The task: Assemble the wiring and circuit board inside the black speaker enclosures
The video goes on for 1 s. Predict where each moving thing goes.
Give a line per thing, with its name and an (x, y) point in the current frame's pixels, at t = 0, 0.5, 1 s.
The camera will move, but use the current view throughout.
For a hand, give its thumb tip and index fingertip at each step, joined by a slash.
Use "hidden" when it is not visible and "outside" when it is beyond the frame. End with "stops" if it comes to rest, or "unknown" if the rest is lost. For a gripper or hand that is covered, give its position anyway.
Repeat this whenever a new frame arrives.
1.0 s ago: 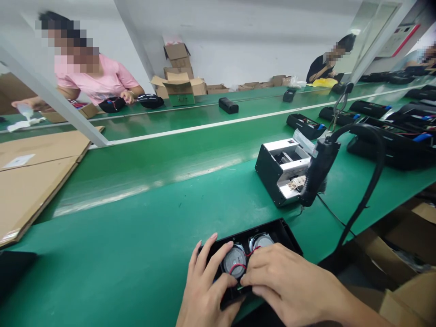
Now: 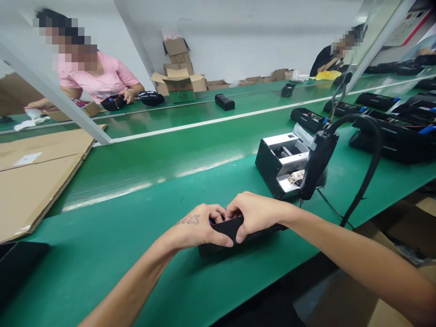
right hand: (239, 244)/(233, 231) (235, 251)/(235, 236) (236, 250)/(233, 241)

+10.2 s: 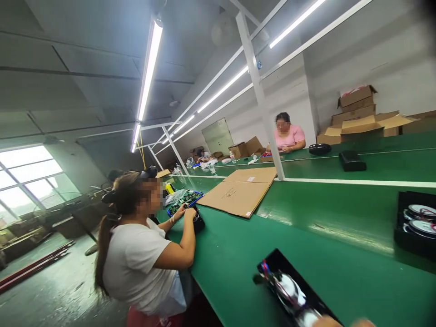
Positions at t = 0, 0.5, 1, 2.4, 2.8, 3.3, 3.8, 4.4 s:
black speaker enclosure: (294, 295) outside hidden hidden outside outside outside outside
left hand: outside/(333, 313) outside outside outside outside outside outside outside

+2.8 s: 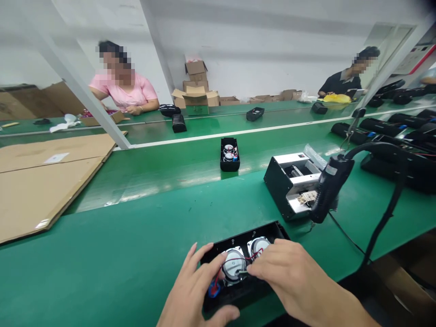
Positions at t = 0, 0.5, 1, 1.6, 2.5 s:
black speaker enclosure: (244, 268) (249, 263) (249, 262) (241, 247) (238, 247)
small green circuit board: (244, 272) (240, 292) hidden hidden hidden
left hand: (227, 296)/(226, 254) (229, 291)/(243, 266) (231, 291)/(242, 267) (233, 266)/(232, 242) (233, 257)/(228, 239)
right hand: (264, 271)/(248, 280) (265, 293)/(250, 302) (256, 292)/(239, 290) (241, 268)/(239, 251) (237, 264)/(238, 248)

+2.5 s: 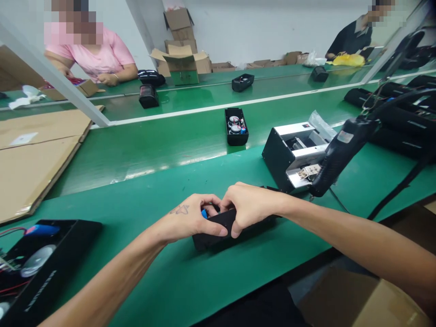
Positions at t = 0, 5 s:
black speaker enclosure: (233, 223) (243, 227)
black electric screwdriver: (340, 156) outside
left hand: (228, 234)/(223, 217) (269, 243)/(258, 236)
right hand: (233, 240)/(233, 225) outside/(422, 161)

